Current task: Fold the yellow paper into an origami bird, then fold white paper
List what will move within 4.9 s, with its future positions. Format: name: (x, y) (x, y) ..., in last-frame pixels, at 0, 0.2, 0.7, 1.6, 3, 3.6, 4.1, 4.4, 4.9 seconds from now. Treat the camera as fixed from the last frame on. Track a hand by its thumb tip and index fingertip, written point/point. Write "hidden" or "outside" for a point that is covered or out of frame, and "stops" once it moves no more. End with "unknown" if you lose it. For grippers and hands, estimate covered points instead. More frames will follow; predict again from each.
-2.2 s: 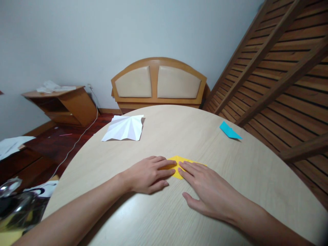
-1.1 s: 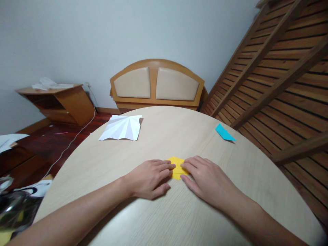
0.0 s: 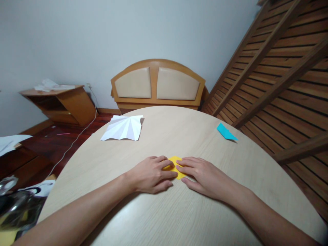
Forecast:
left hand: (173, 186)/(174, 178) (173, 185)/(177, 177) (170, 180)/(174, 178) (168, 183)/(176, 174) (168, 174)/(172, 170) (166, 163)/(167, 165) (173, 177)/(179, 170) (173, 179)/(177, 177) (172, 174)/(172, 175)
right hand: (182, 178)/(175, 171) (182, 178)/(175, 171) (183, 179)/(175, 170) (188, 182)/(181, 178) (192, 165)/(188, 166) (186, 166)/(181, 160) (185, 162)/(182, 159) (183, 166)/(178, 163) (181, 176)/(179, 176)

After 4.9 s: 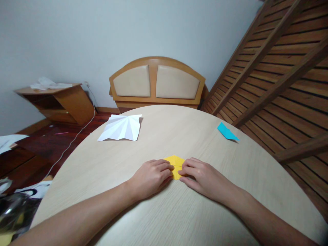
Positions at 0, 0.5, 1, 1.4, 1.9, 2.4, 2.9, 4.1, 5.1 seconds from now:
left hand: (172, 176)/(172, 177) (173, 173)/(172, 173) (170, 172)/(175, 174) (170, 171)/(175, 170) (170, 172)/(177, 170) (169, 174)/(175, 172) (172, 177)/(174, 175) (164, 176)/(172, 172) (164, 177)/(167, 175)
right hand: (181, 178)/(179, 178) (182, 172)/(183, 177) (182, 167)/(181, 171) (183, 173)/(177, 172) (183, 173)/(178, 174) (184, 173)/(179, 175) (194, 176)/(188, 180) (186, 180)/(177, 177) (187, 181)/(177, 176)

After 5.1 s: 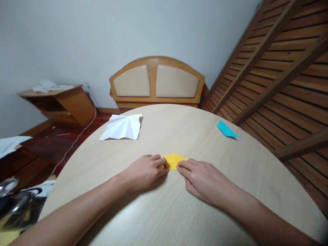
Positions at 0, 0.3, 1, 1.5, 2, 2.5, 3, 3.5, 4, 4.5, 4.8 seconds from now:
yellow origami paper: (174, 162) (172, 162) (174, 162) (175, 161) (176, 160) (176, 161) (178, 162) (176, 161) (175, 177) (175, 175) (176, 169)
left hand: (165, 174)/(168, 172) (158, 172)/(158, 175) (167, 178)/(175, 171) (165, 179)/(176, 173) (165, 184)/(175, 176) (168, 184)/(172, 179) (170, 178)/(175, 175) (169, 177)/(176, 173) (165, 177)/(178, 175) (169, 183)/(176, 175) (172, 180)/(175, 173)
right hand: (187, 178)/(178, 173) (187, 178)/(178, 174) (186, 177)/(178, 175) (187, 177)/(178, 174) (186, 178)/(179, 176) (187, 173)/(181, 174) (191, 168)/(189, 170) (181, 168)/(182, 169) (181, 171)/(177, 168) (179, 176)/(177, 175) (181, 176)/(178, 175)

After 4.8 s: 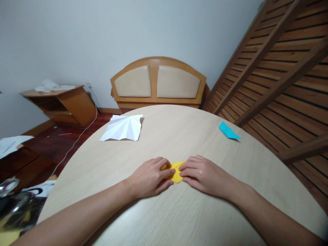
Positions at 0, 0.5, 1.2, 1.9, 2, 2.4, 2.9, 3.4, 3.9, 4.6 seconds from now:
left hand: (173, 183)/(176, 175) (173, 179)/(173, 177) (171, 174)/(172, 175) (171, 176)/(172, 177) (171, 175)/(172, 176) (171, 174)/(173, 173) (172, 175)/(177, 174) stops
right hand: (182, 178)/(179, 177) (179, 180)/(179, 180) (180, 169)/(183, 175) (178, 175)/(178, 179) (179, 172)/(179, 177) (179, 169)/(177, 173) (180, 168)/(179, 172) (181, 172)/(177, 175) (193, 175)/(185, 179) (187, 187)/(182, 177)

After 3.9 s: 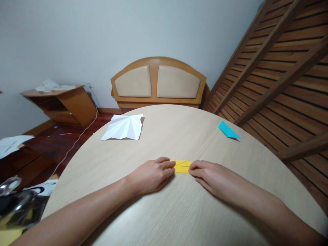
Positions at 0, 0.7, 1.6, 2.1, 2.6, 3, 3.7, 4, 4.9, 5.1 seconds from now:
yellow origami paper: (180, 167) (179, 167) (175, 167) (173, 167) (171, 166) (172, 166) (174, 166) (175, 167) (176, 166) (177, 167)
left hand: (172, 176)/(175, 174) (172, 176)/(175, 174) (165, 178)/(175, 173) (166, 177)/(170, 178) (159, 176)/(168, 173) (162, 177)/(171, 173) (174, 188)/(172, 179) (171, 186)/(170, 179) (169, 179)/(176, 175) (169, 179)/(175, 177)
right hand: (193, 174)/(185, 177) (187, 185)/(182, 176) (181, 196)/(174, 172) (182, 194)/(176, 173) (183, 193)/(176, 174) (184, 194)/(176, 172) (184, 194)/(174, 171) (182, 196)/(175, 171) (187, 190)/(176, 176) (192, 187)/(182, 179)

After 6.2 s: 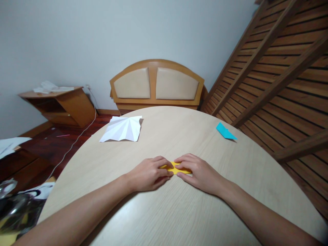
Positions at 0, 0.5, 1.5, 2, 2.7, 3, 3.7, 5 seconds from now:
yellow origami paper: (175, 168) (174, 169) (174, 168) (174, 167) (174, 167) (175, 168) (175, 157) (173, 165)
left hand: (170, 178)/(174, 177) (170, 176)/(174, 176) (169, 174)/(173, 174) (170, 172)/(174, 169) (167, 166)/(167, 168) (167, 168)/(167, 169) (163, 159)/(164, 161) (177, 169)/(174, 166)
right hand: (177, 173)/(174, 170) (178, 173)/(174, 169) (178, 171)/(174, 172) (178, 169)/(176, 168) (181, 166)/(176, 165) (181, 166)/(176, 164) (186, 153)/(190, 149) (175, 171)/(172, 166)

